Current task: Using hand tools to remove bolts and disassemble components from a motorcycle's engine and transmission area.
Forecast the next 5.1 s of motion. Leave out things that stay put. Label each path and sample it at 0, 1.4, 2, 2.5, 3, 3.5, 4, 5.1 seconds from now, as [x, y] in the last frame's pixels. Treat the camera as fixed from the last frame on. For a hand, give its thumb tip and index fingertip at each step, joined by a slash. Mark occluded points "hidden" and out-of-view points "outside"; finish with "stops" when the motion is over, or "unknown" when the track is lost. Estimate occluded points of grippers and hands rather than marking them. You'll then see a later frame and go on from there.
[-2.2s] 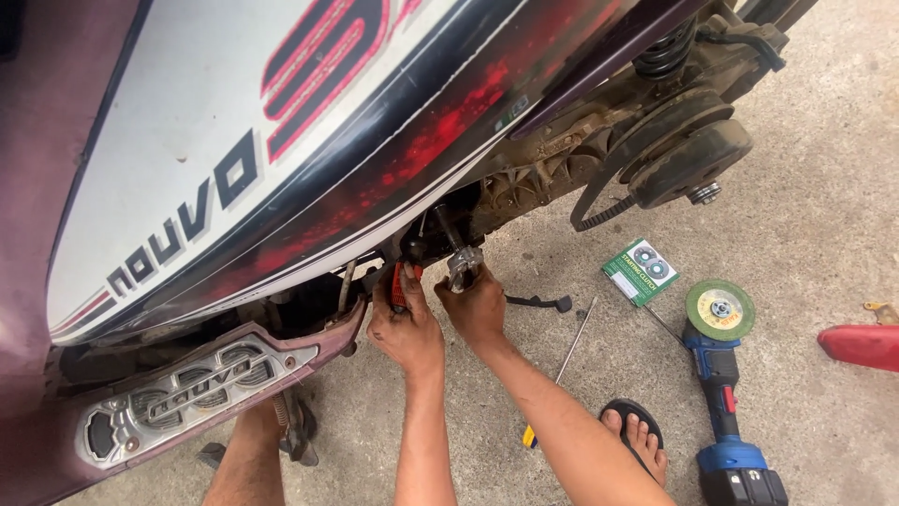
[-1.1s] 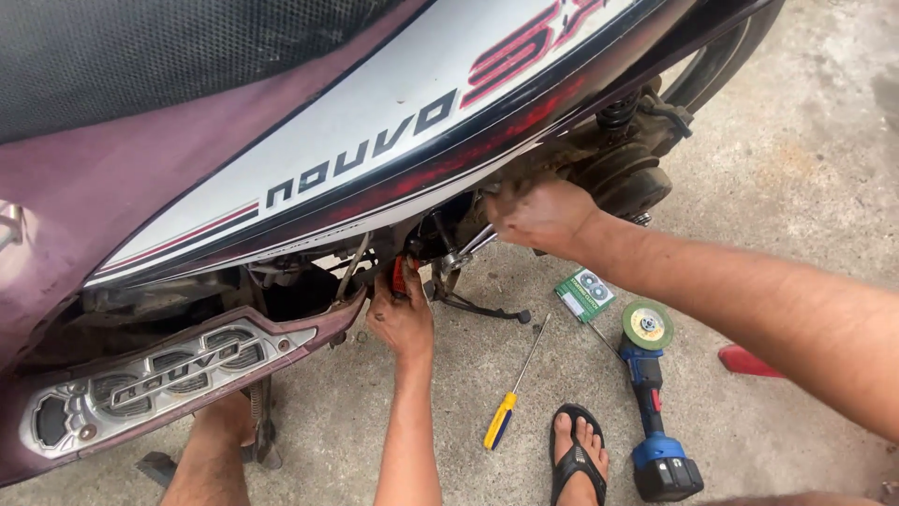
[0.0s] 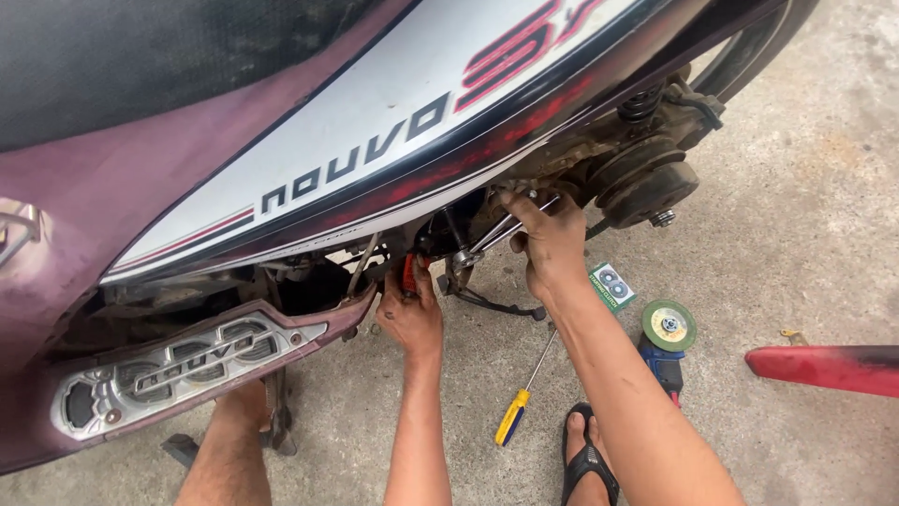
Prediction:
silver locking pliers: [499, 233] [436, 256] [497, 253] [440, 276] [436, 271] [438, 272] [452, 271] [489, 248]
left hand: [415, 262]/[407, 266] [434, 255]/[421, 256] [407, 262]/[401, 267] [408, 261]/[402, 266] [416, 257]/[407, 262] [419, 259]/[407, 266] [416, 250]/[408, 254] [409, 263]/[403, 268]
right hand: [497, 188]/[522, 196] [352, 277]/[385, 244] [549, 226]/[553, 242] [420, 300]/[438, 278] [406, 295]/[424, 286] [403, 291]/[418, 296] [425, 288]/[440, 288] [551, 235]/[547, 234]

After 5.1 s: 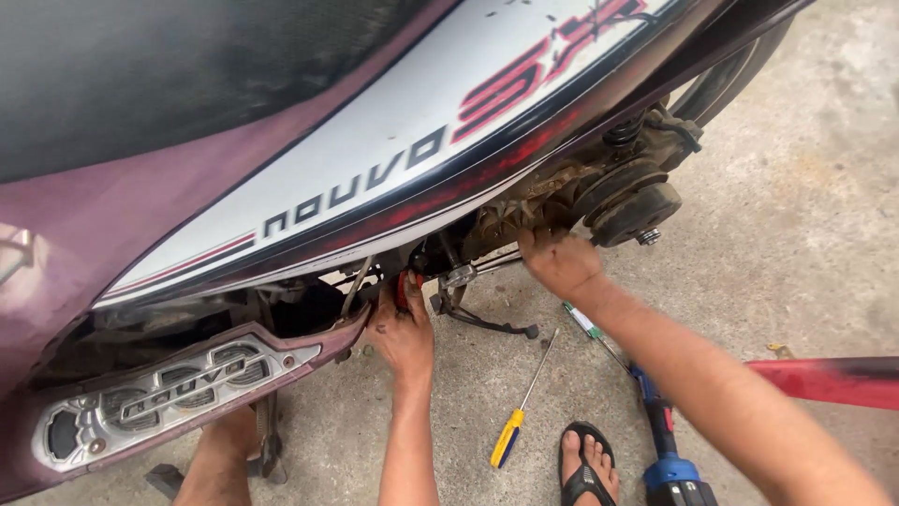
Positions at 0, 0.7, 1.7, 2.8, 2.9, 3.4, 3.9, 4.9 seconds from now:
silver locking pliers: [489, 264] [479, 257] [454, 265] [487, 251] [495, 251] [482, 277] [441, 287] [440, 285]
right hand: [549, 251]/[545, 250] [529, 217]/[514, 215] [455, 246]/[471, 241] [477, 212]/[510, 207] [497, 203]/[531, 208] [498, 285]/[510, 266] [413, 332]/[440, 303] [396, 306]/[412, 298]

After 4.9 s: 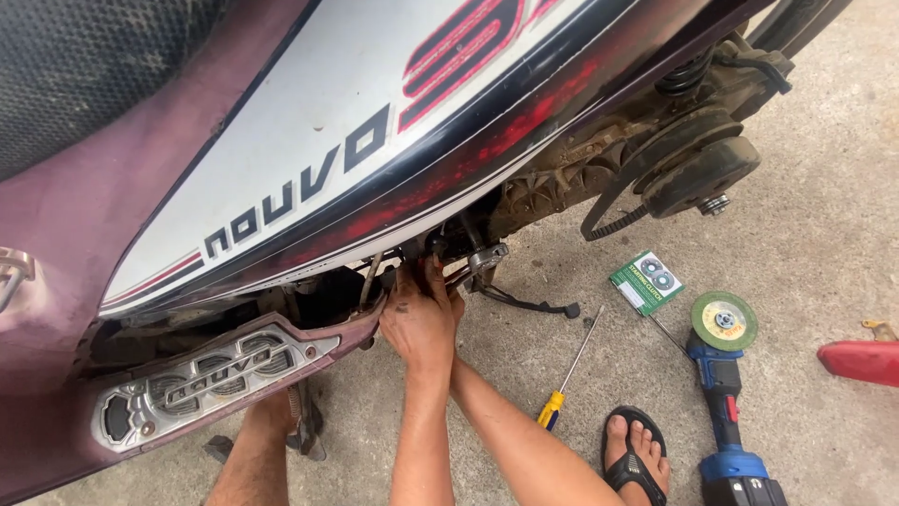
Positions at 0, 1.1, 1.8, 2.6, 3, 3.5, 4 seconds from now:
silver locking pliers: [466, 268] [482, 269] [489, 264] [493, 251] [479, 255] [488, 241] [415, 259]
right hand: [420, 292]/[437, 283] [455, 285]/[466, 286] [480, 275]/[494, 271] [521, 221]/[521, 220] [500, 210]/[489, 203] [470, 216]/[514, 198] [394, 269]/[425, 262]

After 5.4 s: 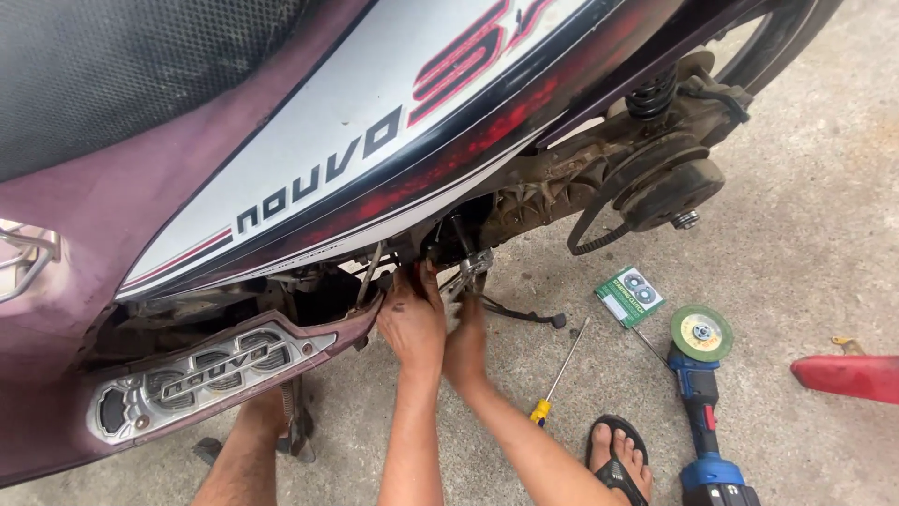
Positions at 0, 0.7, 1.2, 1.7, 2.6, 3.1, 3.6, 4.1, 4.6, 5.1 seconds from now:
silver locking pliers: [466, 274] [459, 273] [460, 280] [468, 279] [496, 262] [480, 254] [474, 247] [467, 253] [450, 267] [446, 272]
right hand: [434, 318]/[454, 292] [422, 309]/[438, 301] [428, 303]/[439, 307] [446, 298]/[460, 299] [509, 271]/[525, 263] [522, 210]/[520, 219] [511, 231]/[486, 199] [451, 222]/[484, 215] [400, 280]/[398, 266] [380, 304]/[389, 264]

